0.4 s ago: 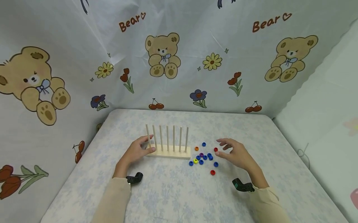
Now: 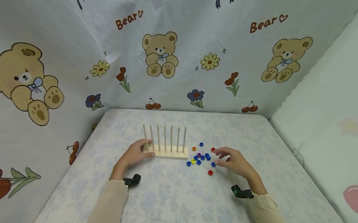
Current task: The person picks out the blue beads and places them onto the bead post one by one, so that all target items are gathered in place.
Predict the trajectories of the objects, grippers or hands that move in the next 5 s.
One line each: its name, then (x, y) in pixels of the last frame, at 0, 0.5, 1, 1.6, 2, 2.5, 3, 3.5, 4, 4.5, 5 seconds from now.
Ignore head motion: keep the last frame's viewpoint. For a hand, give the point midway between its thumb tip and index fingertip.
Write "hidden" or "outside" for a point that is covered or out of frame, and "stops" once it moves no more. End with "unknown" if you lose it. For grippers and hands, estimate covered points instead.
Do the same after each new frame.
blue bead: (213, 164) (213, 164) (213, 164) (214, 164) (214, 164) (214, 161) (216, 159) (214, 147) (206, 136) (202, 128) (201, 125)
right hand: (216, 158) (216, 165) (215, 165) (215, 166) (215, 166) (215, 163) (217, 160) (214, 150) (207, 138) (203, 129) (202, 126)

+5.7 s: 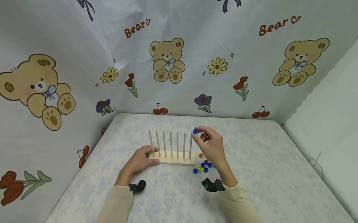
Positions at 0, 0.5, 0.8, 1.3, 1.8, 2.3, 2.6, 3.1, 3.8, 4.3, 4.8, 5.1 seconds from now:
blue bead: (195, 132) (192, 132) (192, 132) (191, 133) (191, 135) (191, 137) (190, 157) stops
right hand: (196, 133) (193, 134) (192, 134) (192, 134) (192, 136) (192, 137) (193, 136) (199, 134) (213, 129) (223, 135) (223, 145) (222, 151)

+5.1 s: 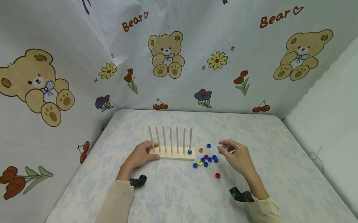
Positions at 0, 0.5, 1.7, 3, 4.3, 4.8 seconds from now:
blue bead: (216, 160) (216, 160) hidden (216, 161) (216, 160) (216, 152)
right hand: (221, 146) (219, 153) (217, 161) (218, 164) (218, 161) (218, 155)

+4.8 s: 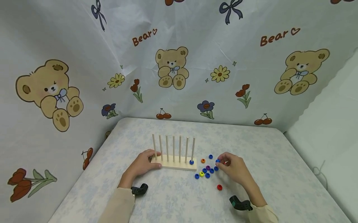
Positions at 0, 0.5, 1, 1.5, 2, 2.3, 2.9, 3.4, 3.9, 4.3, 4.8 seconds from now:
blue bead: (218, 161) (214, 149) (209, 142) (208, 138) (204, 134) (200, 136) (195, 137) (194, 137) (194, 138) (193, 139) (191, 160)
right hand: (220, 164) (215, 151) (210, 143) (209, 139) (206, 135) (202, 135) (196, 137) (195, 137) (194, 138) (194, 139) (197, 139)

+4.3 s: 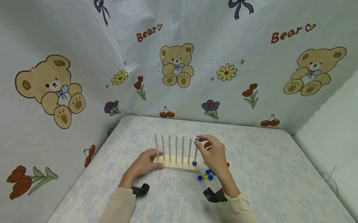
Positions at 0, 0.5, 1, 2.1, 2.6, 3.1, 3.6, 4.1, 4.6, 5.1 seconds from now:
blue bead: (197, 140) (195, 161) stops
right hand: (199, 140) (202, 140) (211, 137) (220, 144) (220, 147) (218, 149) (219, 152) (218, 156) (217, 158) (216, 159)

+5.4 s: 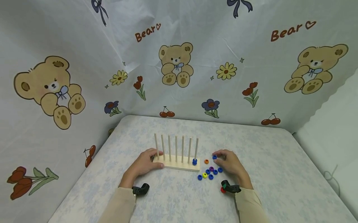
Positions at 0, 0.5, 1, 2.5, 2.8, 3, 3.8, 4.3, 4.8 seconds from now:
blue bead: (214, 157) (215, 158) (215, 157) (218, 140) (219, 138) (219, 136) (212, 135) (204, 135) (200, 137)
right hand: (217, 159) (216, 159) (216, 158) (219, 140) (220, 138) (220, 137) (213, 136) (205, 137) (201, 138)

